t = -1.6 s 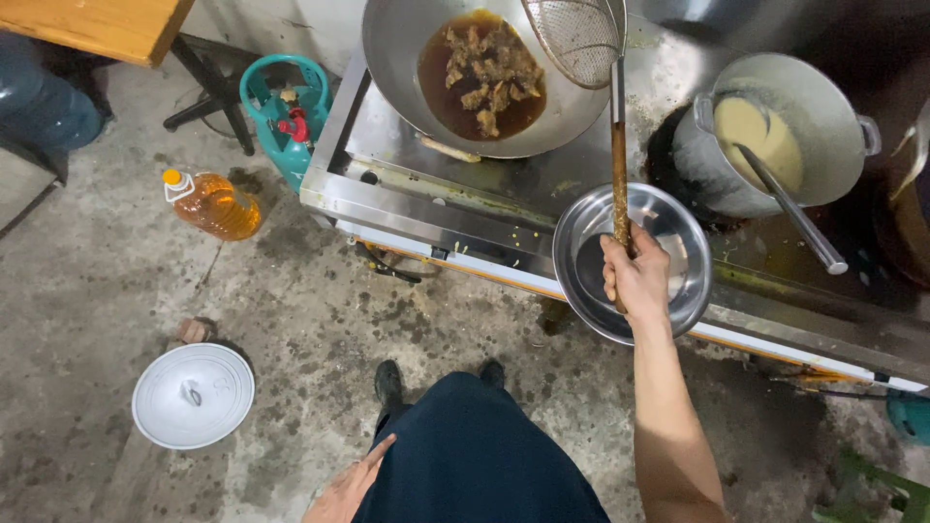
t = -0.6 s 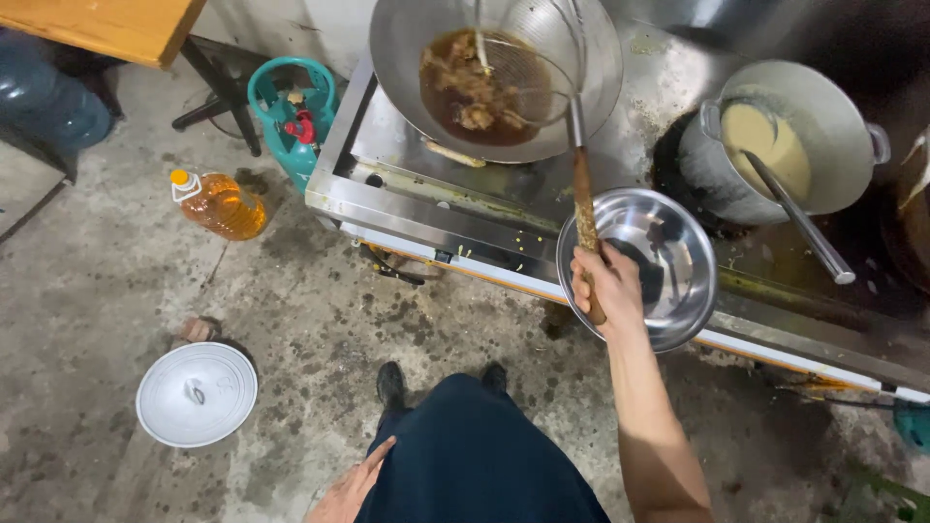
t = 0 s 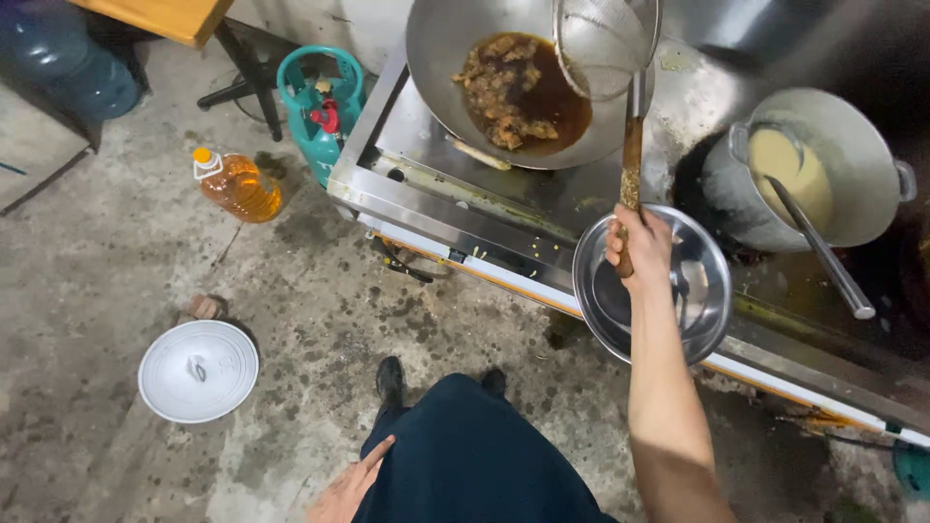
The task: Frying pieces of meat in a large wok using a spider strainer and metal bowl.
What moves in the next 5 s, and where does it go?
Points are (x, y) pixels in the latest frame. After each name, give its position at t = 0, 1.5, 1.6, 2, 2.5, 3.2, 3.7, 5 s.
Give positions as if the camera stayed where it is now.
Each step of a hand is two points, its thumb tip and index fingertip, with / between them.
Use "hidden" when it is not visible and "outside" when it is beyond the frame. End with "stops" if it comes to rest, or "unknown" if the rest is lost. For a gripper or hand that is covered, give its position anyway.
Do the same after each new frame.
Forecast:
spider strainer with wooden handle: (636, 96) (601, 107) (626, 97) (605, 136) (601, 128) (533, 120) (564, 107) (559, 121)
fried meat pieces: (503, 93) (524, 99) (515, 93) (505, 71) (505, 71) (459, 77) (472, 59) (465, 56)
left hand: (370, 471)/(382, 442) (351, 458)/(384, 435) (348, 460)/(379, 437) (344, 442)/(362, 419) (286, 391)/(310, 373) (269, 369)/(293, 354) (273, 367)/(301, 348) (273, 365)/(294, 344)
right hand: (619, 209)/(618, 213) (601, 255)/(608, 231) (605, 269)/(619, 242) (590, 290)/(600, 264) (521, 268)/(523, 270) (498, 275)/(506, 264) (505, 259)/(515, 252) (509, 266)/(529, 259)

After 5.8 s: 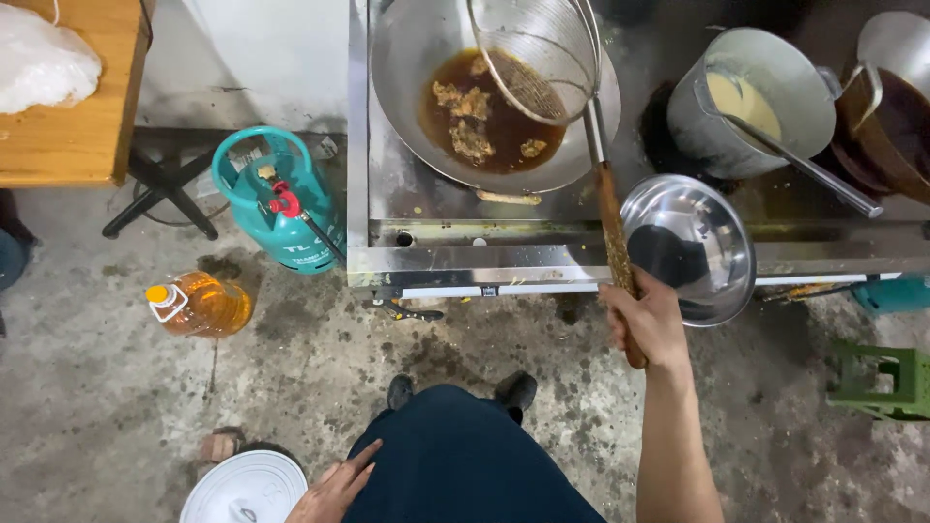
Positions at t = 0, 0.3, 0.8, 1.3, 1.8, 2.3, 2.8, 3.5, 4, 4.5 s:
spider strainer with wooden handle: (594, 131) (596, 139) (552, 145) (585, 162) (621, 103) (591, 142) (608, 107) (562, 141) (602, 163) (587, 117)
fried meat pieces: (472, 113) (474, 116) (453, 119) (476, 125) (485, 97) (481, 111) (465, 113) (444, 124) (469, 134) (487, 104)
right hand: (606, 288)/(605, 291) (596, 274)/(600, 283) (600, 289)/(588, 272) (657, 325)/(649, 292) (617, 250)/(617, 249) (603, 260)/(605, 267) (604, 241)/(609, 253) (619, 296)/(617, 293) (686, 335)/(682, 301) (602, 265)/(604, 253)

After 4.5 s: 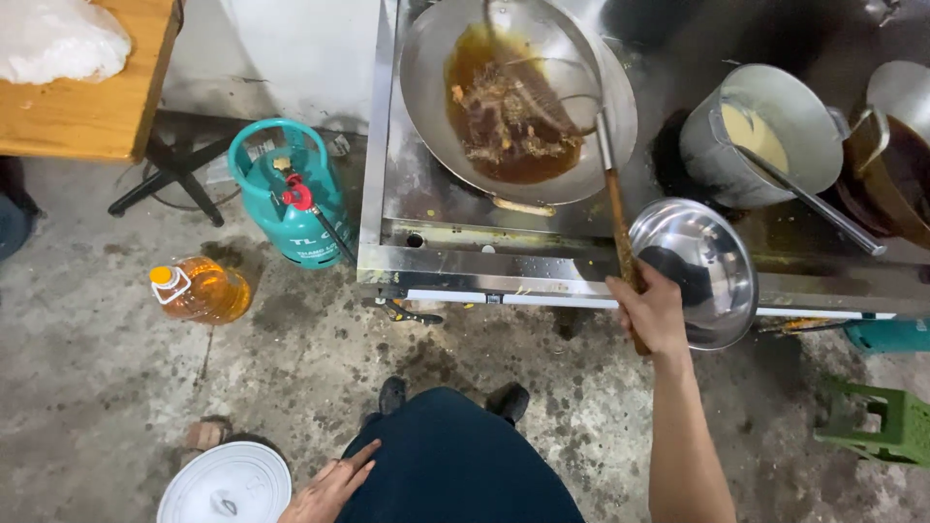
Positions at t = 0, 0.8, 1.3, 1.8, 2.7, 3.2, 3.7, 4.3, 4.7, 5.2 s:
spider strainer with wooden handle: (604, 139) (607, 157) (621, 147) (570, 161) (591, 169) (636, 148) (604, 159) (596, 157) (647, 140) (630, 149)
fried meat pieces: (509, 119) (487, 123) (493, 121) (476, 130) (510, 131) (517, 141) (517, 143) (559, 150) (558, 136) (567, 135)
left hand: (355, 482)/(369, 455) (349, 488)/(367, 459) (349, 483)/(364, 452) (342, 490)/(363, 460) (331, 479)/(366, 452) (340, 491)/(379, 485) (389, 497)/(408, 471) (419, 494)/(427, 463) (414, 498)/(425, 467) (412, 498)/(422, 468)
right hand: (609, 282)/(611, 272) (631, 298)/(628, 309) (621, 241)/(618, 242) (612, 280)/(596, 270) (623, 306)/(626, 276) (623, 263)/(628, 279) (637, 290)/(634, 300) (638, 292)/(630, 274) (670, 283)/(664, 259) (660, 285)/(654, 262)

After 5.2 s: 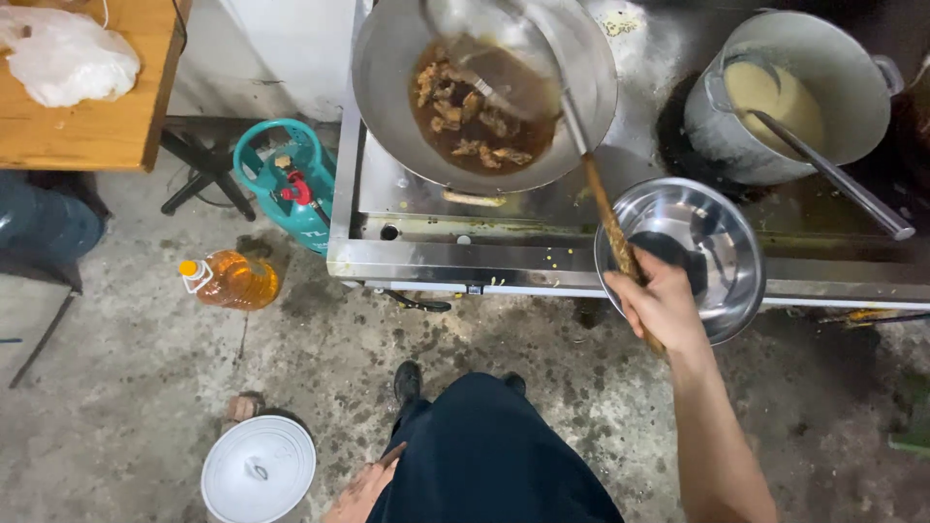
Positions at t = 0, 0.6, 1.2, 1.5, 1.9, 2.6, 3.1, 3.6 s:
spider strainer with wooden handle: (574, 123) (574, 128) (590, 107) (613, 123) (555, 116) (569, 115) (596, 121) (589, 118)
fried meat pieces: (466, 115) (467, 122) (467, 137) (459, 124) (439, 117) (395, 56) stops
left hand: (390, 478)/(400, 451) (397, 465)/(404, 443) (392, 478)/(402, 450) (387, 513)/(392, 470) (409, 335)/(394, 316) (470, 285)/(458, 278) (463, 278)/(457, 277) (461, 273)/(454, 275)
right hand: (608, 277)/(609, 251) (601, 231)/(587, 225) (631, 267)/(630, 271) (674, 288)/(670, 284) (597, 259)/(598, 258) (583, 261)/(583, 253) (595, 280)/(600, 261) (589, 278)/(591, 266)

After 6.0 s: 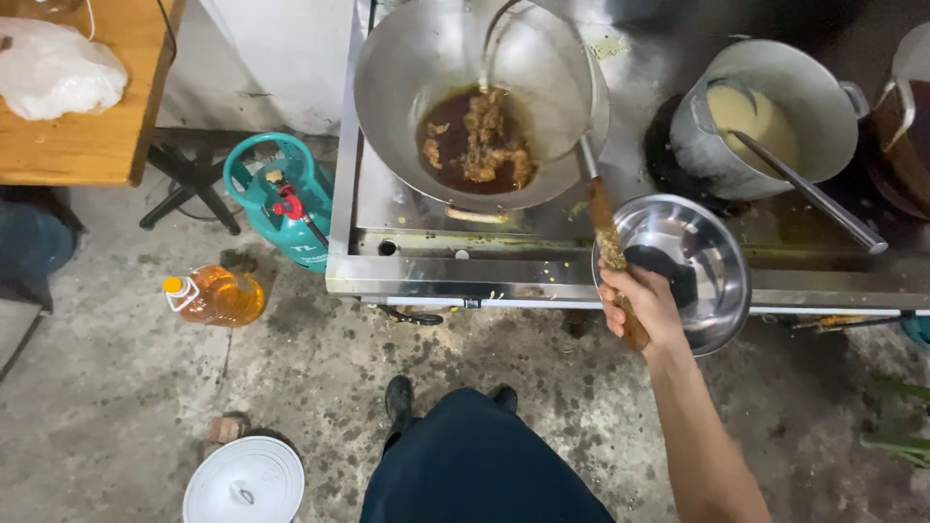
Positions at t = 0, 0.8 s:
spider strainer with wooden handle: (587, 157) (567, 142)
fried meat pieces: (481, 139) (474, 90)
left hand: (325, 507)/(314, 492) (455, 109)/(468, 96)
right hand: (608, 271)/(599, 267) (625, 258)/(595, 250)

